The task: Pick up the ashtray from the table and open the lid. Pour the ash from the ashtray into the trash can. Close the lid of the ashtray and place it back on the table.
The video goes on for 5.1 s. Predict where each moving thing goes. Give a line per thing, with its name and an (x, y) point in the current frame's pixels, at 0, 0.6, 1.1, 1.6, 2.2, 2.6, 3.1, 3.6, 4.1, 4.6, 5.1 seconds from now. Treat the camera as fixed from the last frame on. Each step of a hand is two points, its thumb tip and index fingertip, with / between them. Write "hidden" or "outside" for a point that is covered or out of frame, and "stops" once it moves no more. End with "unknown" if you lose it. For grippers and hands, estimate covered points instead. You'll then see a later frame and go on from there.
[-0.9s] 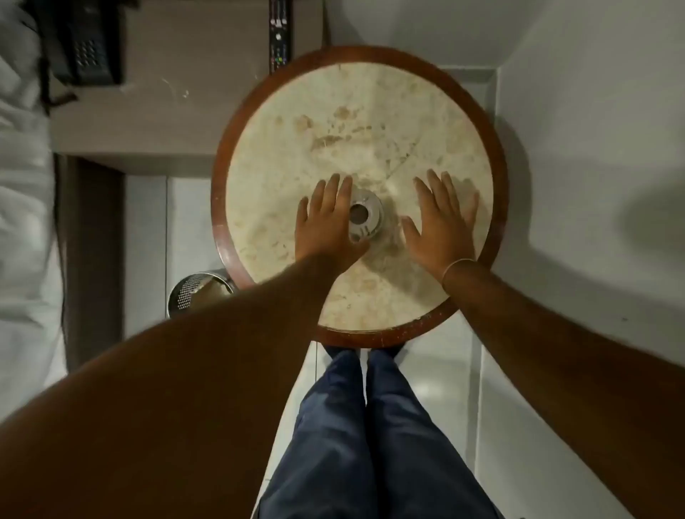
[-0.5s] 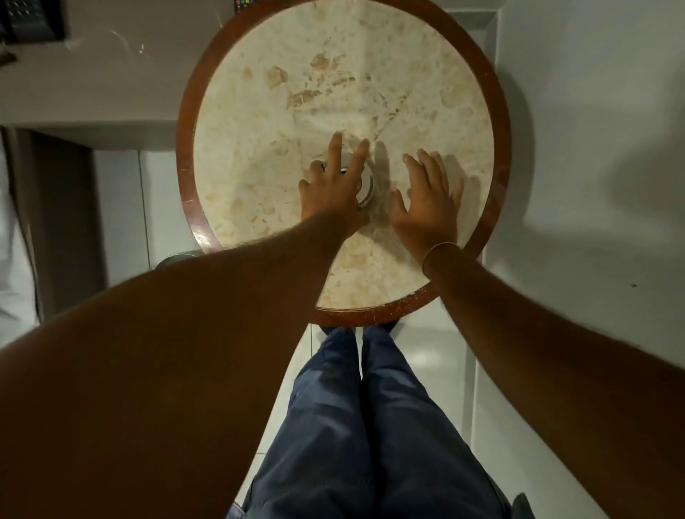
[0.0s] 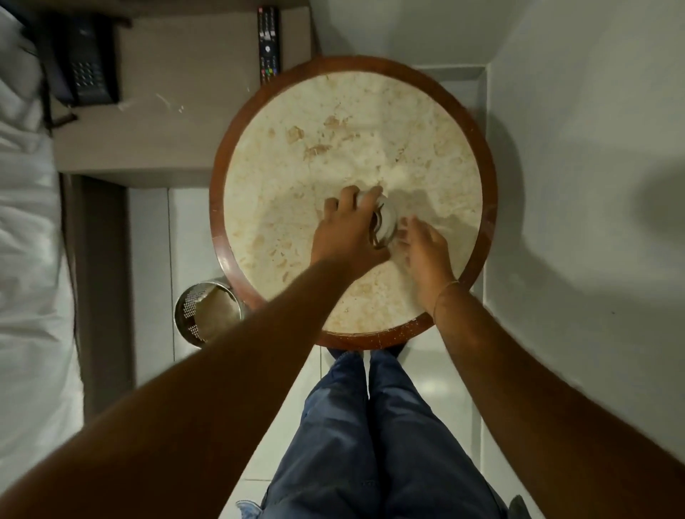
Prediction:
metal ashtray lid with center hole: (370, 219) (390, 249) (188, 340) (159, 404) (161, 422) (168, 417) (166, 413) (157, 395) (162, 386) (157, 367) (185, 312)
round metal ashtray bowl: (375, 222) (402, 250) (316, 279) (211, 312) (177, 329) (167, 341) (172, 345) (164, 352) (168, 342) (175, 330) (199, 304)
left hand: (388, 253)/(374, 186) (416, 307)/(401, 164) (261, 345)/(154, 278) (194, 389)/(125, 382) (177, 405)/(141, 414) (182, 399)/(149, 413) (179, 397)/(148, 409) (164, 380)/(144, 393) (168, 370)/(148, 385) (173, 352)/(138, 364) (213, 311)/(166, 293)
right hand: (409, 218)/(392, 224) (421, 180)/(358, 207) (322, 229)/(291, 262) (201, 278)/(195, 305) (158, 325)/(175, 311) (169, 353)/(172, 334) (177, 357)/(178, 337) (161, 368)/(170, 340) (169, 356)/(171, 337) (157, 312)/(174, 323) (193, 284)/(194, 301)

